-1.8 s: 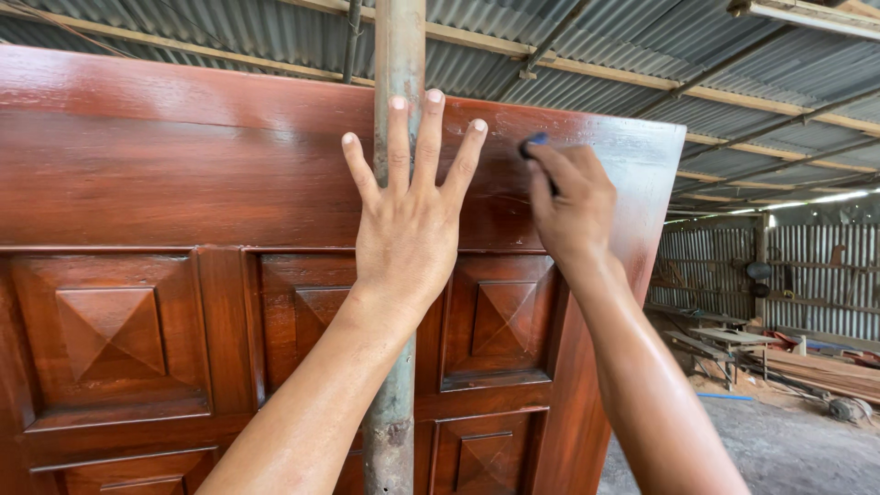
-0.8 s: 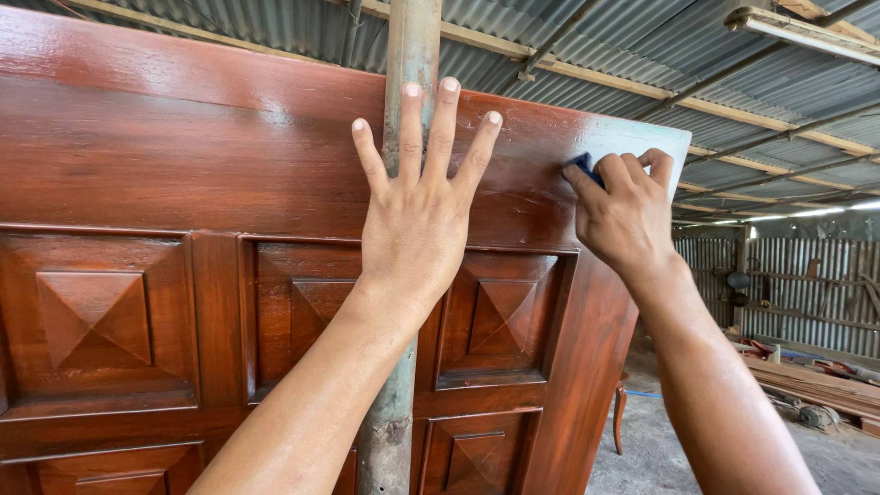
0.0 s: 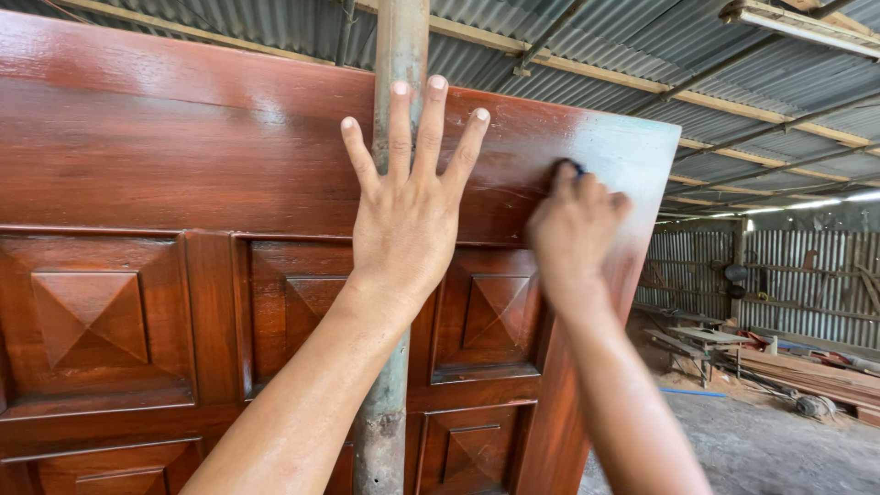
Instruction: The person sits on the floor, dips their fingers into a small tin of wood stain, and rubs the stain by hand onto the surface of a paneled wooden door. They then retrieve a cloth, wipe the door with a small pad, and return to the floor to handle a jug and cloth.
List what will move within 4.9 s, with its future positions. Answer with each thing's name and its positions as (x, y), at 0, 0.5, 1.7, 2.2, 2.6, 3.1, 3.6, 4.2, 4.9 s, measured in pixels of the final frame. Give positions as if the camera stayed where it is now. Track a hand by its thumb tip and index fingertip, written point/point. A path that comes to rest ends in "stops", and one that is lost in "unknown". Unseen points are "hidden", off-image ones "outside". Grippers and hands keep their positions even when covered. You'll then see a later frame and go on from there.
small dark cloth pad: (568, 169) (575, 183) (463, 177) (550, 158) (483, 148) (466, 184) (542, 185) (554, 189) (687, 256)
right hand: (564, 190)/(569, 159) (555, 210)/(572, 174) (458, 191)/(453, 156) (537, 196)/(554, 156) (488, 190)/(486, 147) (462, 211)/(462, 169) (507, 210)/(537, 169) (544, 193)/(554, 166) (680, 257)/(689, 244)

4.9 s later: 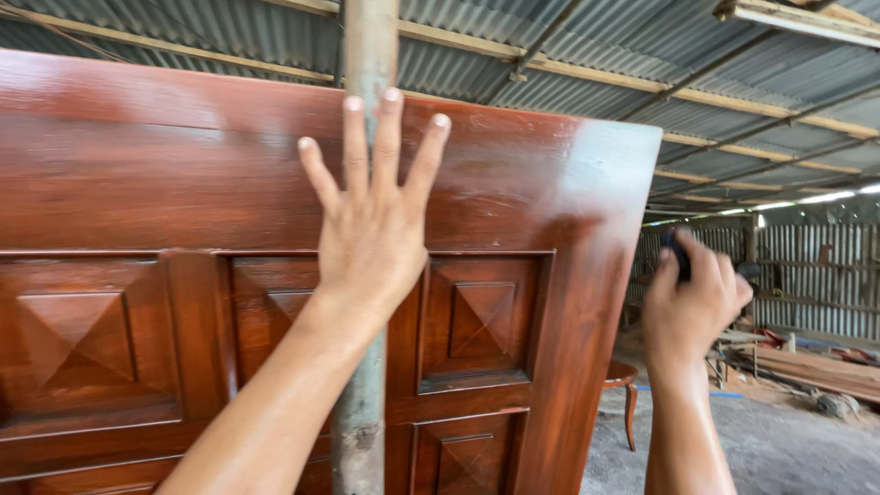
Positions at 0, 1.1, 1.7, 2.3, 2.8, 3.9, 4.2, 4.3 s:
small dark cloth pad: (677, 254) (638, 471) outside outside outside (499, 453) stops
left hand: (384, 209)/(441, 117) outside/(595, 494) outside outside outside outside outside outside
right hand: (669, 256)/(678, 243) (649, 474)/(651, 459) outside outside outside (502, 453)/(502, 450) stops

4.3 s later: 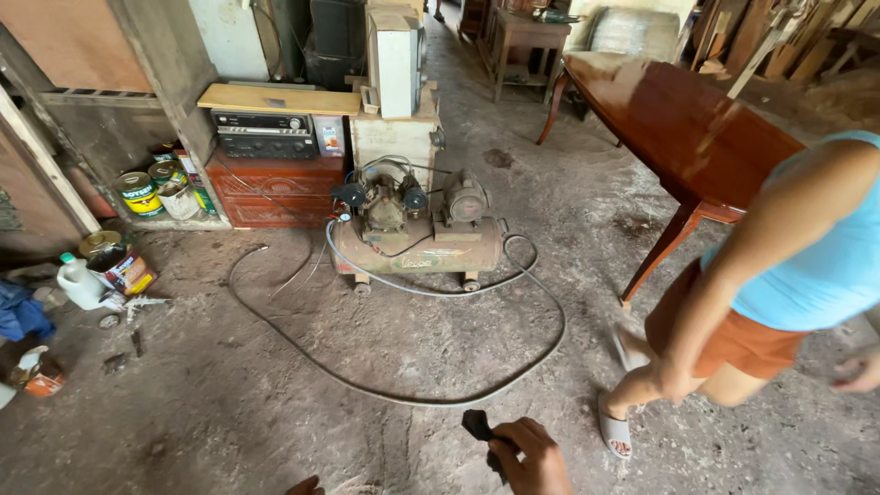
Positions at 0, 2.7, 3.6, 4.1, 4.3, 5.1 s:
small dark cloth pad: (483, 433) hidden outside outside outside outside
left hand: (338, 460)/(332, 457) outside outside outside outside outside

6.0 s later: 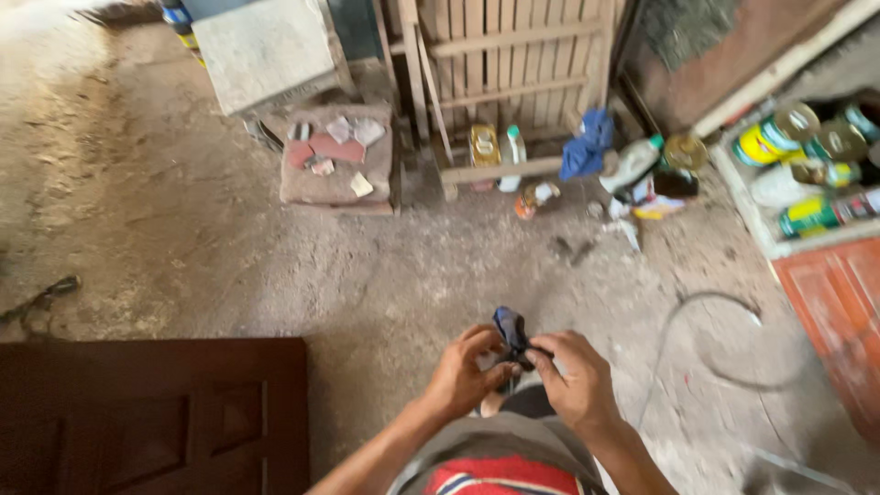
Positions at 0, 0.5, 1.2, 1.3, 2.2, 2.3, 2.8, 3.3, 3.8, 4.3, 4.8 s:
small dark cloth pad: (512, 334) (384, 161) (398, 150) (398, 150) hidden hidden hidden hidden hidden hidden hidden
small green and yellow tin: (837, 173) (837, 173) (837, 173) (837, 173) (837, 173) (837, 173) (837, 173) (852, 183) (859, 168) stops
dark red open-top rectangular can: (855, 208) (855, 208) (855, 208) (855, 208) (855, 208) (855, 208) (855, 208) (855, 208) (855, 208) outside outside
left hand: (509, 374)/(501, 349) (367, 159)/(366, 158) (553, 249)/(549, 234) (572, 268)/(570, 252) (625, 281)/(621, 262) (645, 262)/(643, 242) (675, 234)/(668, 221) (769, 221)/(763, 209) (765, 219)/(759, 209) (761, 230)/(754, 219) (762, 219)/(755, 209)
right hand: (531, 358)/(535, 344) (546, 214)/(549, 192) (661, 277)/(669, 269) (657, 283)/(662, 276) (696, 283)/(701, 278) (717, 260)/(722, 256) (843, 219)/(846, 219) (829, 202)/(868, 194) outside/(873, 260) outside outside

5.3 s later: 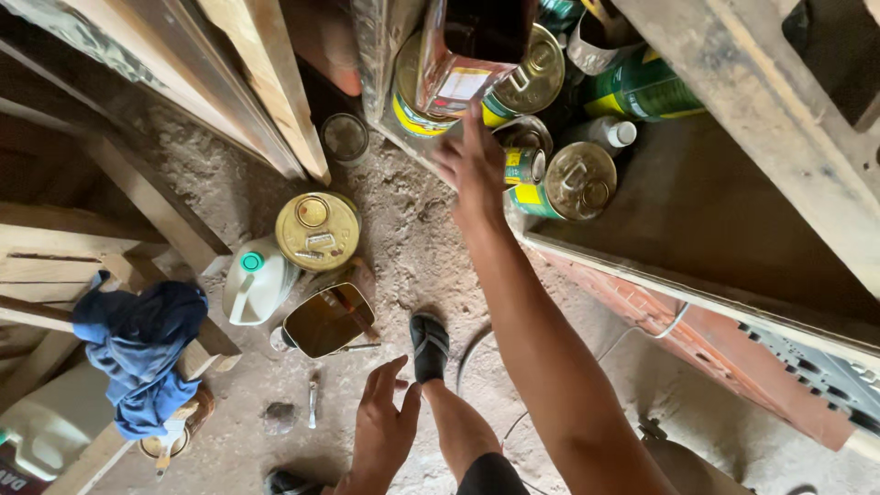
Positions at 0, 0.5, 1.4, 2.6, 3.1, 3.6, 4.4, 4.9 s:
small green and yellow tin: (523, 165) (518, 165) (494, 154) stops
green and yellow Boysen can with gold lid: (567, 184) (567, 184) (568, 185) (597, 217) (533, 272) (502, 290) (499, 326) (470, 303)
left hand: (415, 387)/(401, 358) (395, 381)/(380, 353) (400, 379)/(385, 354) (371, 419)/(354, 391) (369, 422)/(353, 394) (380, 417)/(364, 390) (363, 437)/(346, 409) (329, 461)/(311, 437)
right hand: (474, 118)/(468, 119) (512, 173)/(536, 164) (569, 159)/(591, 160) (670, 194)/(668, 196) (574, 265)/(577, 262) (521, 304)/(551, 312) (588, 337)/(587, 341) (495, 308)/(508, 322)

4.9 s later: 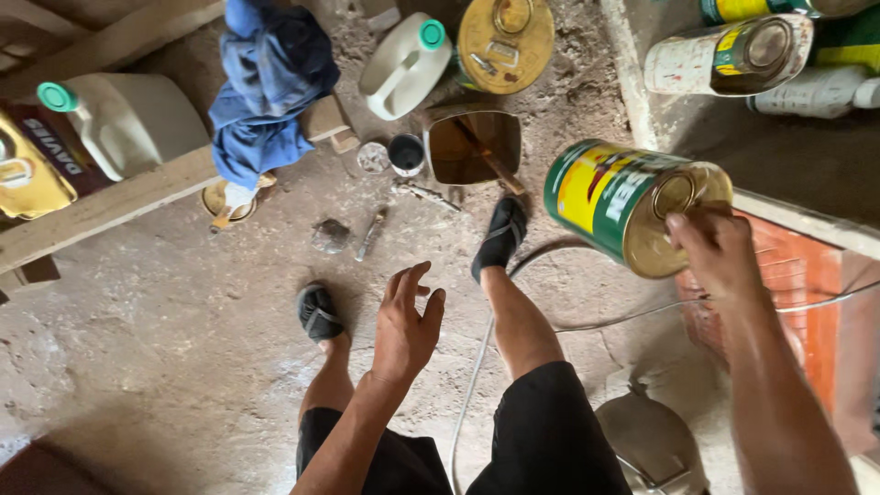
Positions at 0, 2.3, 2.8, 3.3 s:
green and yellow Boysen can with gold lid: (635, 206) (554, 253) stops
large blue rag: (268, 94) (417, 384) (461, 347) (465, 359)
left hand: (439, 296)/(426, 266) (279, 394)/(275, 380) (447, 268)/(453, 244) (374, 234)/(377, 223)
right hand: (676, 221)/(678, 241) (438, 368)/(486, 363) (489, 326)/(497, 324) (491, 338)/(497, 336)

